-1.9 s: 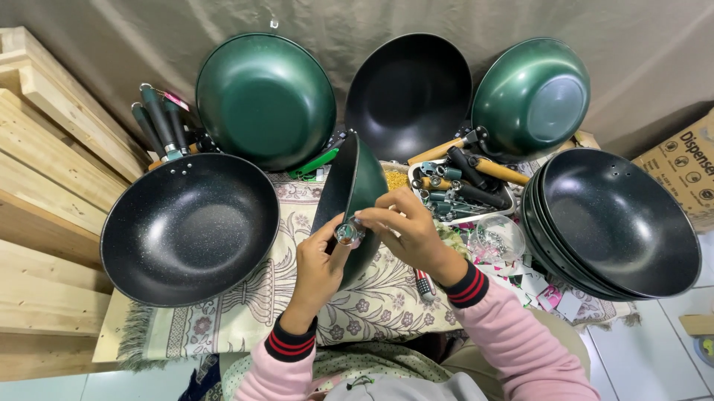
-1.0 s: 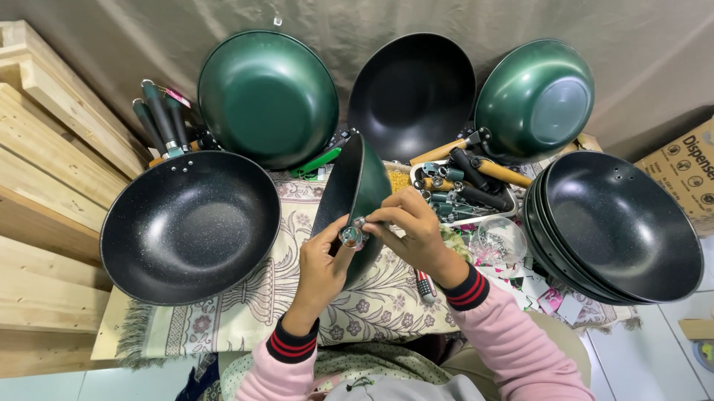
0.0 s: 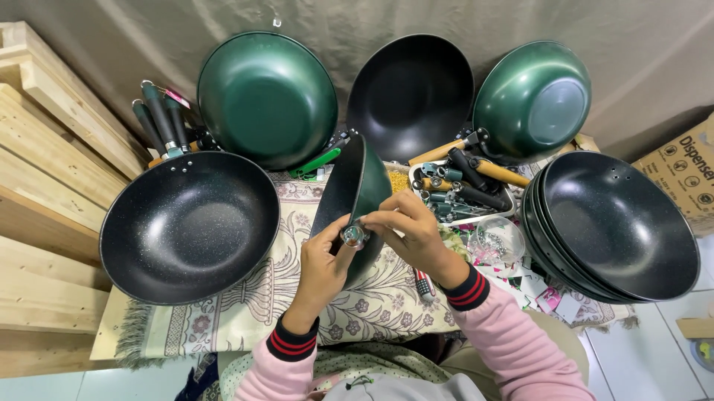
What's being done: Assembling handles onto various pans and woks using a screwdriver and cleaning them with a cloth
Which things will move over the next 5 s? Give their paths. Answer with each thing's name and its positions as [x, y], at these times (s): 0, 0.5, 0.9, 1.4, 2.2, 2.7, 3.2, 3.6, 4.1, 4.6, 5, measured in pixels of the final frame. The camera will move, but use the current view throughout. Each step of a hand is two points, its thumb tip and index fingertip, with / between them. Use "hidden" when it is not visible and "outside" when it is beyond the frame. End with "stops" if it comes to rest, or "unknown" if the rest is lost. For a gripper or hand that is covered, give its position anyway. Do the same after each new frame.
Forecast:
green wok with black speckled interior and metal handle bracket: [351, 206] [352, 206] [353, 206] [353, 207] [353, 207] [353, 207] [352, 207] [353, 206] [355, 208] [363, 206] [370, 193]
left hand: [357, 234]/[361, 217] [357, 235]/[361, 218] [357, 236]/[361, 220] [359, 234]/[365, 221] [358, 236]/[362, 226] [361, 234]/[363, 224] [366, 234]/[369, 223] [371, 234]/[371, 221] [378, 241]/[377, 239] [372, 226]/[377, 231] [362, 216]/[366, 222]
right hand: [367, 218]/[363, 219] [364, 224]/[365, 213] [365, 222]/[368, 215] [368, 220]/[366, 219] [365, 222]/[363, 220] [378, 213]/[369, 217] [371, 221]/[368, 219] [361, 238]/[358, 211] [370, 229]/[368, 206] [386, 226]/[390, 194] [492, 225]/[491, 224]

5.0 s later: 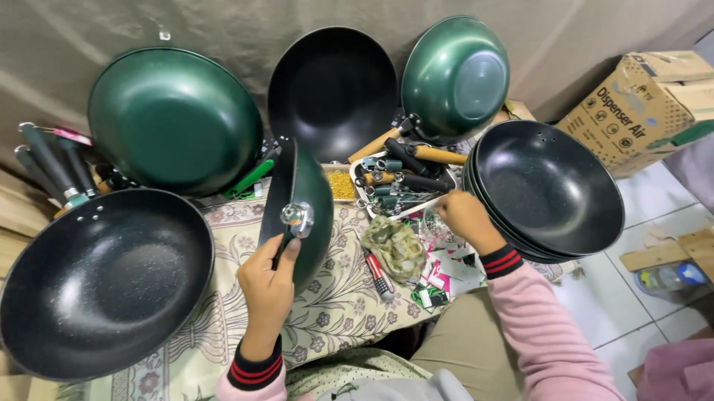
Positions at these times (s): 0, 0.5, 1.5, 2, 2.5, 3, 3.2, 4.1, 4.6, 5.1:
green wok with black speckled interior and metal handle bracket: [296, 212] [294, 212] [286, 250] [278, 253] [277, 255] [279, 248] [281, 243] [278, 213] stops
left hand: [291, 239]/[299, 243] [291, 243]/[292, 246] [301, 257]/[293, 272] [301, 263]/[294, 273] [299, 262]/[293, 274] [298, 261]/[293, 269] [299, 257]/[300, 267] [281, 238]/[284, 240] [280, 238]/[284, 243] [285, 242]/[288, 247]
right hand: [438, 210]/[437, 209] [445, 222]/[441, 221] [272, 222]/[268, 216] [302, 249]/[299, 252] [302, 248]/[299, 253] [291, 248]/[295, 244] [287, 243]/[297, 238] [429, 219]/[429, 218] [435, 222]/[439, 223] [432, 223]/[437, 220]

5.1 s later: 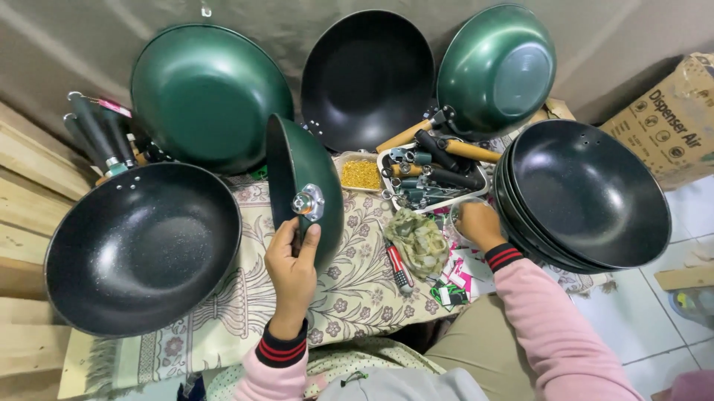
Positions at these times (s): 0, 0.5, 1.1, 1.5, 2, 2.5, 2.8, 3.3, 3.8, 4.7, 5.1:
left hand: [312, 224]/[315, 229] [321, 228]/[325, 232] [318, 228]/[324, 232] [319, 229]/[324, 234] [322, 231]/[326, 233] [323, 233]/[327, 236] [323, 234]/[326, 234] [319, 230]/[324, 233] stops
right hand: [458, 220]/[462, 217] [366, 214]/[368, 211] [330, 221]/[325, 226] [326, 223]/[325, 224] [325, 226]/[319, 223] [325, 223]/[323, 220] [326, 223]/[324, 227] [322, 226]/[320, 232] [321, 226]/[315, 222] [321, 224]/[315, 215] [323, 223]/[318, 226]

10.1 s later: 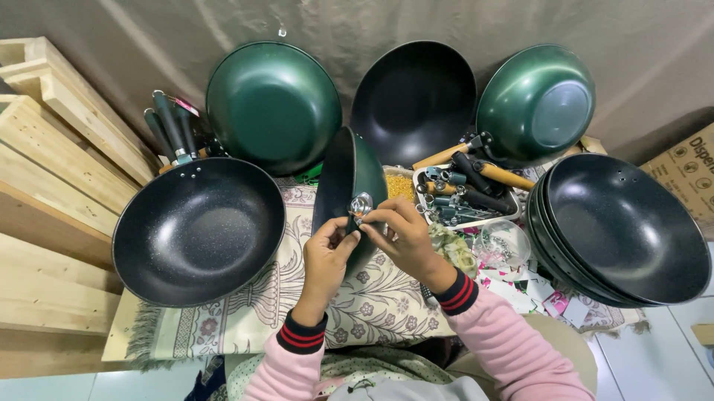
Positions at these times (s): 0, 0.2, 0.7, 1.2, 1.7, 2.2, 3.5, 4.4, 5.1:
green wok with black speckled interior and metal handle bracket: [349, 202] [348, 202] [349, 203] [351, 203] [351, 205] [351, 205] [386, 252] [361, 252] [360, 241]
left hand: [357, 231]/[359, 224] [355, 232]/[358, 225] [357, 232]/[358, 226] [360, 234]/[362, 227] [361, 233]/[363, 225] [366, 235]/[367, 226] [388, 216]/[399, 194] [313, 203]/[313, 197] [435, 281]/[424, 258]
right hand: [363, 220]/[364, 217] [365, 219]/[363, 216] [364, 224]/[362, 219] [369, 222]/[366, 222] [370, 225]/[367, 221] [370, 226]/[368, 223] [447, 219]/[425, 186] [425, 221]/[417, 201] [437, 277]/[432, 269]

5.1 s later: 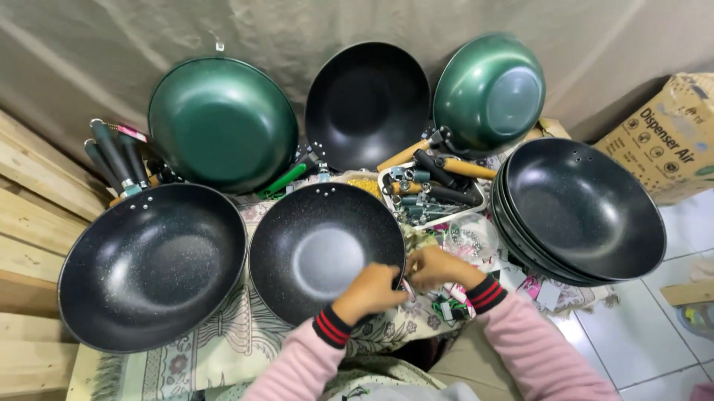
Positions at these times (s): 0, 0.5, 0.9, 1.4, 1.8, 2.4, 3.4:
green wok with black speckled interior and metal handle bracket: [327, 255] [326, 260] [334, 264] [347, 268] stops
screwdriver with stars-and-stripes handle: [408, 290] [415, 276] [446, 246] [341, 228] [337, 237] stops
left hand: [406, 287]/[395, 264] [371, 329]/[374, 294] [364, 325]/[386, 303] [335, 238]/[332, 232] [347, 239]/[345, 236] [350, 240]/[342, 235] [350, 269]/[347, 239]
right hand: [411, 280]/[406, 272] [415, 289]/[424, 285] [460, 257]/[462, 261] [341, 242]/[343, 239] [338, 245]/[337, 244] [337, 244]/[336, 243] [342, 253]/[338, 251]

